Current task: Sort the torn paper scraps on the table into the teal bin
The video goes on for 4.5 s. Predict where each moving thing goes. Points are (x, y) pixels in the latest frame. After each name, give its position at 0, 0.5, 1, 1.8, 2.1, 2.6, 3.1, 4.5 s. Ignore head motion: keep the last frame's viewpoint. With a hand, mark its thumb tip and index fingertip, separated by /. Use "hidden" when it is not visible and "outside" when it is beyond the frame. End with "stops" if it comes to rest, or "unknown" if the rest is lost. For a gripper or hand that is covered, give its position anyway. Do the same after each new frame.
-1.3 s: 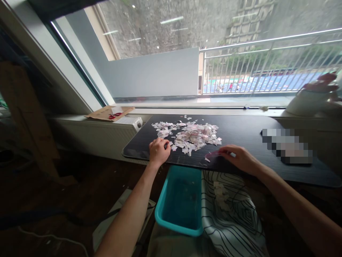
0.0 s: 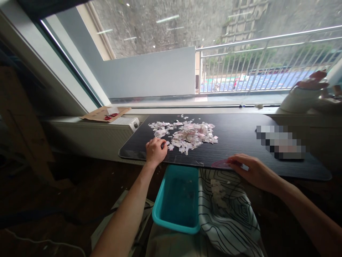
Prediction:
pink transparent protractor: (221, 163) (222, 143) (218, 143) (226, 147) (227, 155) (226, 159) (226, 159) (203, 155)
white paper scrap: (215, 141) (215, 146) (217, 151) (217, 151) (221, 154) (219, 164) hidden hidden
right hand: (230, 164)/(226, 164) (230, 144)/(226, 143) (226, 145)/(222, 143) (236, 152)/(231, 150) (237, 156)/(232, 155) (236, 160)/(231, 159) (237, 162)/(232, 160) (211, 161)/(207, 158)

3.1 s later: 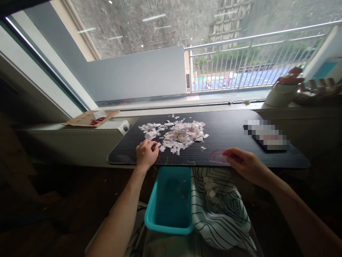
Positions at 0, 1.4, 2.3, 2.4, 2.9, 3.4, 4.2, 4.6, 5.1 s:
pink transparent protractor: (217, 156) (195, 155) (210, 152) (213, 156) (216, 163) (214, 170) hidden hidden (219, 173)
small pinkish paper scrap: (203, 148) (203, 148) (205, 155) (208, 161) hidden hidden hidden hidden hidden
right hand: (227, 159)/(223, 157) (202, 160)/(198, 157) (218, 153)/(214, 153) (221, 157)/(217, 157) (227, 166)/(223, 165) (225, 172)/(220, 172) (218, 188)/(216, 194) (223, 184)/(223, 191) (230, 171)/(225, 174)

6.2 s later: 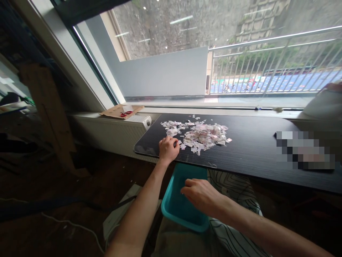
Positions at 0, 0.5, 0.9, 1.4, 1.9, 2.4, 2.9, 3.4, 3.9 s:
pink transparent protractor: (223, 195) (235, 207) (237, 204) (235, 206) (255, 212) (249, 211) (245, 210) (249, 214) (244, 211)
teal plastic bin: (185, 198) (185, 198) (185, 198) (185, 198) (180, 193) (195, 195) (193, 201) (191, 200) (190, 198)
left hand: (177, 143)/(178, 142) (177, 143)/(178, 142) (177, 143)/(178, 142) (169, 149)/(172, 146) (167, 189)/(169, 183) (181, 185)/(182, 180) (179, 192)/(179, 180) (179, 190)/(180, 179) (180, 188)/(181, 178)
right hand: (188, 193)/(189, 199) (246, 209)/(240, 211) (249, 205)/(244, 211) (246, 208)/(240, 211) (267, 218)/(258, 213) (262, 218)/(252, 214) (259, 219)/(251, 220) (263, 221)/(254, 220) (257, 217)/(247, 215)

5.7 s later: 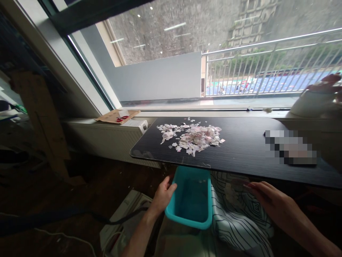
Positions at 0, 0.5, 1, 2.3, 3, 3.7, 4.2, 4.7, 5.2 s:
pink transparent protractor: (239, 185) (249, 175) (233, 143) (225, 147) (236, 148) (234, 163) (211, 166) (233, 157) (231, 155)
white paper scrap: hidden hidden (222, 141) (222, 141) (227, 152) (223, 155) stops
left hand: (177, 183)/(177, 176) (168, 176)/(167, 173) (163, 137)/(165, 137) (168, 143)/(169, 145) stops
right hand: (252, 193)/(247, 187) (262, 185)/(257, 178) (240, 148)/(239, 146) (232, 147)/(230, 144) (243, 151)/(241, 148) (243, 170)/(242, 166) (221, 172)/(219, 171) (243, 163)/(242, 160) (241, 158)/(238, 156)

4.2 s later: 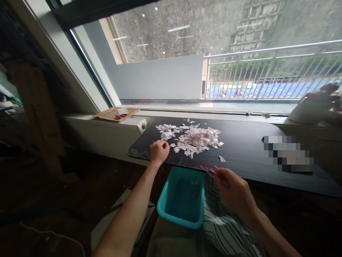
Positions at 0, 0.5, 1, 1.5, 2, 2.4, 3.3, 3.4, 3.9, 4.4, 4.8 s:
pink transparent protractor: (209, 168) (231, 160) (228, 158) (230, 164) (200, 151) (199, 152) (201, 152) (202, 150) (195, 154) (194, 157) (197, 155)
right hand: (218, 176)/(216, 174) (241, 167)/(239, 164) (239, 161)/(236, 159) (240, 171)/(238, 167) (206, 153)/(204, 151) (204, 155)/(202, 152) (206, 155)/(204, 153) (207, 154)/(205, 151) (203, 157)/(200, 155) stops

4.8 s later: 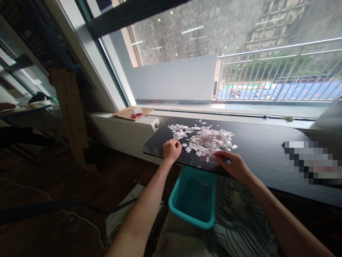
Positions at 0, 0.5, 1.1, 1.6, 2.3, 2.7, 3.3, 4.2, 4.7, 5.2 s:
pink transparent protractor: (209, 156) (215, 149) (216, 153) (235, 160) (249, 174) (231, 147) (241, 160) (251, 176) (250, 173) (249, 174)
small rectangular paper scrap: (207, 159) (207, 159) (207, 159) (207, 159) (239, 177) hidden hidden hidden hidden hidden
white paper scrap: (235, 146) (235, 146) (235, 146) (235, 146) (235, 146) (235, 146) (232, 163) hidden hidden hidden
left hand: (178, 144)/(180, 146) (175, 146)/(178, 147) (178, 156)/(180, 156) (178, 160)/(180, 157) (178, 160)/(180, 157) (178, 160)/(180, 157) (178, 160)/(180, 157) (202, 152)/(205, 150) (222, 149)/(224, 150) (209, 147)/(214, 148)
right hand: (216, 159)/(213, 158) (221, 153)/(219, 151) (223, 155)/(220, 154) (242, 159)/(240, 159) (259, 177)/(257, 176) (239, 151)/(236, 149) (249, 160)/(246, 160) (262, 181)/(259, 179) (260, 178)/(257, 176) (259, 177)/(256, 175)

